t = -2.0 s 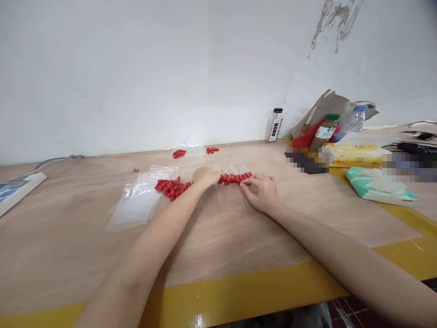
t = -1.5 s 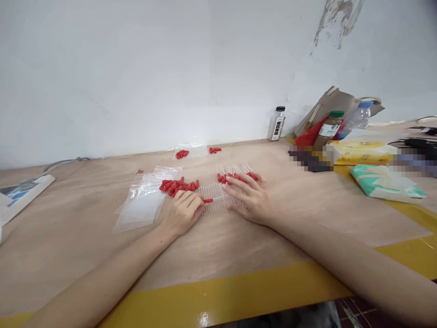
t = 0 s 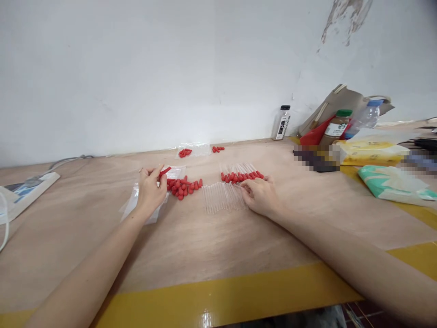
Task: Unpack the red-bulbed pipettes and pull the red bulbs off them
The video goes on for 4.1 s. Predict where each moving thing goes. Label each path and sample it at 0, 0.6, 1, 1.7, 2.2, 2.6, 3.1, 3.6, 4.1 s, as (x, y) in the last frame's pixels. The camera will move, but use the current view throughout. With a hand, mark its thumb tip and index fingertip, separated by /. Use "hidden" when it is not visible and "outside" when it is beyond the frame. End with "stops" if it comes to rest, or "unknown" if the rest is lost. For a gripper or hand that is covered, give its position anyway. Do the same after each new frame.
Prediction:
red rubber bulb: (165, 171) (172, 177) hidden hidden hidden hidden hidden hidden hidden
red rubber bulb: hidden hidden (224, 175) (216, 202) (220, 209) (196, 185) (169, 178) hidden hidden
clear glass pipette: hidden hidden hidden (228, 201) (228, 208) (249, 180) (253, 186) hidden hidden
left hand: (166, 176)/(167, 167) (178, 176)/(180, 175) (235, 176)/(227, 176) (212, 204)/(210, 205) (219, 209)/(219, 210) (189, 191)/(194, 185) (173, 179)/(169, 177) (173, 176)/(172, 177) (241, 178)/(233, 177)
right hand: (243, 188)/(242, 189) (230, 206)/(235, 194) (240, 189)/(240, 186) (232, 202)/(226, 193) (230, 208)/(229, 207) (257, 186)/(251, 184) (257, 188)/(255, 188) (256, 183)/(254, 186) (258, 181)/(258, 184)

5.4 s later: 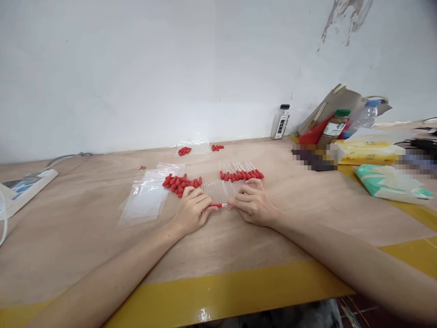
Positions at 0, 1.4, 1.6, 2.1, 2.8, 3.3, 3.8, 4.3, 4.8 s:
clear glass pipette: (226, 205) (250, 187) hidden hidden hidden hidden hidden hidden hidden
red rubber bulb: hidden hidden hidden (227, 172) (217, 199) (217, 206) (164, 170) (166, 178) hidden
clear glass pipette: hidden hidden hidden hidden (227, 198) (226, 206) (244, 183) hidden hidden
left hand: (218, 206)/(212, 209) (161, 173)/(161, 174) (200, 178)/(198, 179) (230, 171)/(226, 176) (213, 200)/(214, 200) (213, 204)/(212, 207) (166, 174)/(167, 167) (174, 176)/(173, 176) (216, 177)/(210, 178)
right hand: (232, 203)/(228, 205) (253, 186)/(248, 190) (257, 180)/(254, 182) (261, 177)/(258, 178) (231, 200)/(226, 196) (236, 202)/(234, 204) (250, 186)/(247, 185) (239, 195)/(241, 189) (252, 177)/(251, 183)

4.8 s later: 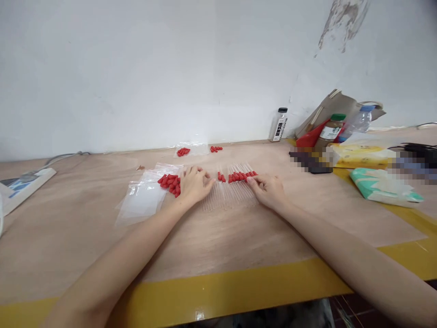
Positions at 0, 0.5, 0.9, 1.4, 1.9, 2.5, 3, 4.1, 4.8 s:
red rubber bulb: (219, 176) (213, 186) (208, 195) (218, 198) (218, 205) (188, 178) hidden hidden hidden
clear glass pipette: hidden (217, 161) (223, 194) (224, 198) (225, 204) (237, 184) hidden hidden hidden
red rubber bulb: (223, 178) (223, 178) (223, 178) (223, 178) (223, 178) (223, 178) (223, 178) (209, 168) (214, 204)
clear glass pipette: hidden hidden hidden hidden (222, 169) (222, 169) (222, 169) (219, 159) (221, 204)
left hand: (213, 178)/(208, 179) (216, 171)/(212, 176) (207, 196)/(204, 198) (218, 203)/(219, 196) (214, 203)/(215, 207) (182, 183)/(188, 177) (186, 181)/(184, 182) (209, 172)/(208, 173) (214, 204)/(217, 202)
right hand: (249, 179)/(248, 185) (252, 177)/(251, 179) (232, 199)/(228, 181) (228, 199)/(223, 198) (230, 202)/(227, 204) (242, 186)/(238, 185) (237, 191)/(235, 190) (242, 182)/(248, 165) (226, 202)/(223, 202)

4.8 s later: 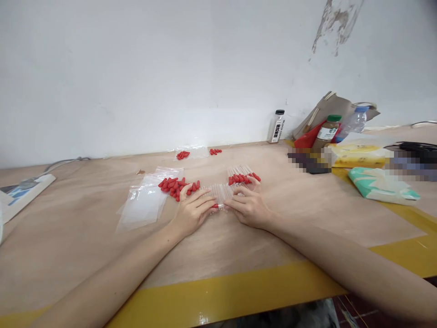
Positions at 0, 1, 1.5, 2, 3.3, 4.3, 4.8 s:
red rubber bulb: (215, 206) (184, 175) hidden hidden hidden hidden hidden
clear glass pipette: (223, 206) (227, 196) hidden hidden hidden hidden hidden
red rubber bulb: hidden hidden hidden hidden (208, 211) (187, 181) hidden
clear glass pipette: hidden hidden hidden hidden (225, 208) (232, 195) hidden
left hand: (216, 207)/(219, 205) (191, 178)/(187, 178) (218, 177)/(213, 180) (229, 176)/(224, 175) (211, 211)/(209, 213) (195, 181)/(192, 184) (231, 177)/(222, 182)
right hand: (228, 204)/(225, 204) (227, 200)/(227, 195) (228, 201)/(229, 192) (252, 176)/(252, 181) (234, 208)/(231, 208) (227, 203)/(230, 193) (264, 167)/(259, 177)

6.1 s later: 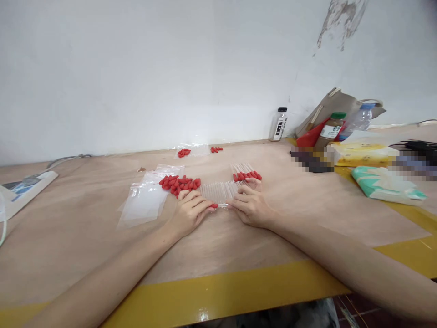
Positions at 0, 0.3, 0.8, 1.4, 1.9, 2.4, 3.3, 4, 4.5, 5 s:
red rubber bulb: (214, 206) (194, 205) (183, 170) (181, 173) stops
clear glass pipette: (224, 206) (239, 185) (239, 189) hidden hidden hidden hidden hidden hidden hidden
red rubber bulb: hidden hidden hidden hidden (239, 171) (238, 166) (211, 209) (180, 168) (184, 170) (197, 174)
clear glass pipette: hidden hidden hidden hidden hidden hidden (222, 210) (236, 182) hidden hidden
left hand: (214, 208)/(215, 206) (191, 206)/(195, 205) (186, 173)/(186, 171) (230, 176)/(226, 176) (248, 180)/(241, 174) (239, 174)/(239, 169) (214, 212)/(215, 212) (179, 169)/(179, 163) (192, 171)/(192, 173) (240, 174)/(233, 177)
right hand: (229, 205)/(226, 205) (247, 188)/(243, 189) (241, 189)/(238, 187) (257, 173)/(258, 182) (240, 225)/(253, 206) (244, 186)/(256, 192) (229, 208)/(227, 211) (238, 185)/(233, 183) (246, 175)/(245, 180) (259, 172)/(259, 179)

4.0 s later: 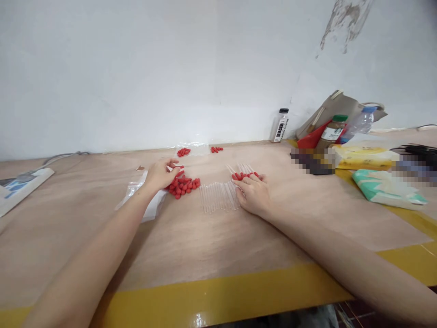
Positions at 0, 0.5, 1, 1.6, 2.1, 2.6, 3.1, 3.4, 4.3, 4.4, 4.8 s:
red rubber bulb: (180, 168) (184, 170) (197, 174) stops
red rubber bulb: hidden hidden (237, 178) (208, 183) (211, 209) (211, 212) (178, 172) (181, 170) hidden hidden hidden
clear glass pipette: hidden hidden hidden (223, 175) (222, 207) (224, 211) (239, 184) (239, 194) hidden hidden hidden
red-bulbed glass pipette: hidden hidden hidden hidden hidden hidden hidden hidden (252, 175) (252, 174) (248, 164)
left hand: (179, 169)/(178, 163) (192, 171)/(191, 173) (240, 175)/(233, 178) (208, 184)/(209, 183) (209, 208)/(208, 210) (198, 208)/(204, 213) (179, 175)/(181, 170) (187, 174)/(184, 172) (243, 220)/(235, 191) (257, 221)/(243, 185) (247, 208)/(247, 191)
right hand: (238, 187)/(233, 184) (246, 176)/(245, 181) (259, 174)/(259, 180) (237, 193)/(238, 172) (228, 205)/(228, 207) (236, 206)/(235, 209) (246, 186)/(243, 186) (243, 190)/(239, 189) (247, 174)/(249, 178) (250, 173)/(250, 176) (257, 169)/(255, 170)

